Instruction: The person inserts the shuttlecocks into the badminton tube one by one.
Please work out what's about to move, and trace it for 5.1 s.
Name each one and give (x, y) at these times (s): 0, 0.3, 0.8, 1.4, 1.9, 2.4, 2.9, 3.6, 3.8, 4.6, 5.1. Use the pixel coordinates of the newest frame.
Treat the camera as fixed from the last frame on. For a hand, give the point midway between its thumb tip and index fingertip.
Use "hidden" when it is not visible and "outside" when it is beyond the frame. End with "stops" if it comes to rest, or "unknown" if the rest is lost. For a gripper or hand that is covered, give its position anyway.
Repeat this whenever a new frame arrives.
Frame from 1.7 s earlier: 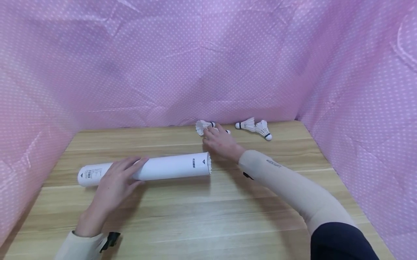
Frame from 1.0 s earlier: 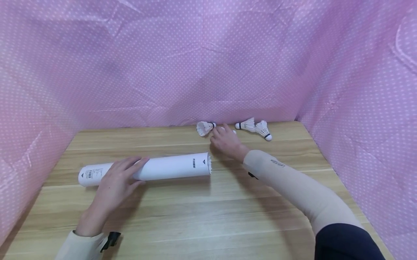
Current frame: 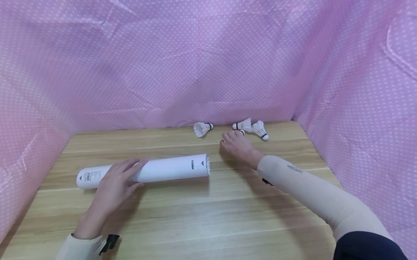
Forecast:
white feather shuttlecock: (240, 133) (241, 132) (241, 132) hidden hidden (241, 142) (246, 144) (230, 157) (225, 159) (216, 161) (214, 162)
right hand: (229, 143) (227, 142) (233, 143) (235, 141) (238, 140) (240, 139) (244, 144) (239, 156) (234, 158) (218, 160) (218, 161)

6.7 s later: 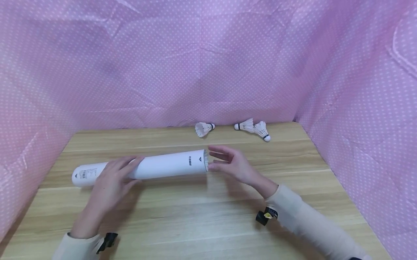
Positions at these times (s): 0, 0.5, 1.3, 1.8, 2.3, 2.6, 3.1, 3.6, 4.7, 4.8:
white feather shuttlecock: (205, 129) (205, 129) (207, 125) (209, 126) (209, 127) (210, 127) hidden hidden (229, 144) (229, 145)
right hand: (207, 158) (201, 150) (196, 138) (196, 136) (197, 135) (198, 136) (202, 134) (207, 131) (228, 143) (229, 144)

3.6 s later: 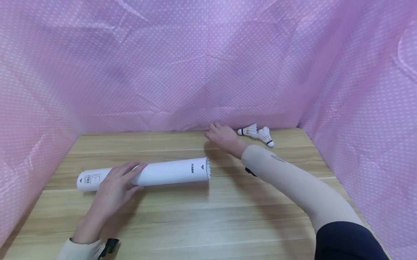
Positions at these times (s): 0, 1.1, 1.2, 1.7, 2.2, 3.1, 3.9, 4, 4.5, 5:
white shuttlecock tube: (144, 175) (146, 171) (146, 170) (149, 170) (152, 171) stops
white feather shuttlecock: hidden (234, 148) (233, 150) (228, 162) (224, 166) (220, 167) stops
left hand: (140, 177) (144, 174) (144, 174) (146, 174) (150, 175) stops
right hand: (211, 135) (232, 147) (233, 149) (233, 161) (226, 164) (223, 168) (222, 167) stops

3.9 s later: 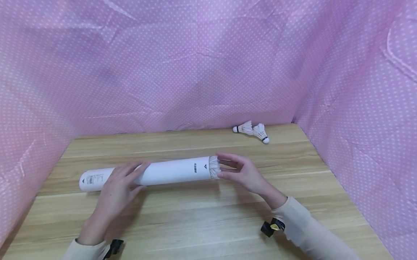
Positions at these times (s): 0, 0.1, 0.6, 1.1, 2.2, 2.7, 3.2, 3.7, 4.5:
right hand: (216, 166) (216, 166) (213, 166) (214, 166) (211, 165) (212, 164) (233, 144) (251, 127) (262, 128)

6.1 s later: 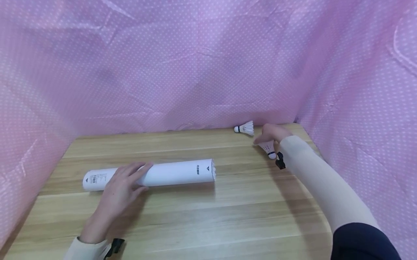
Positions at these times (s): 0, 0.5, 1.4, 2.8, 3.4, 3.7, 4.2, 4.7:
white feather shuttlecock: (268, 148) (268, 147) (277, 149) (251, 155) (232, 165) (228, 166) stops
right hand: (259, 141) (259, 139) (269, 145) (255, 149) (231, 159) (225, 160) (224, 158) (221, 157)

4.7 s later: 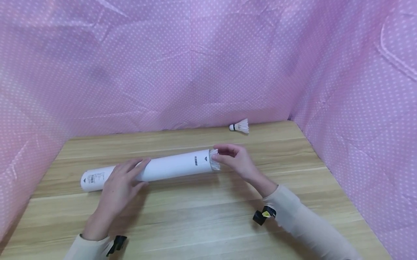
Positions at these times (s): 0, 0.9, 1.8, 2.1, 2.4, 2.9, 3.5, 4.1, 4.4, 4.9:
right hand: (212, 153) (216, 155) (212, 157) (212, 159) (209, 158) (210, 156) (241, 131) (247, 126) (245, 127) (240, 130)

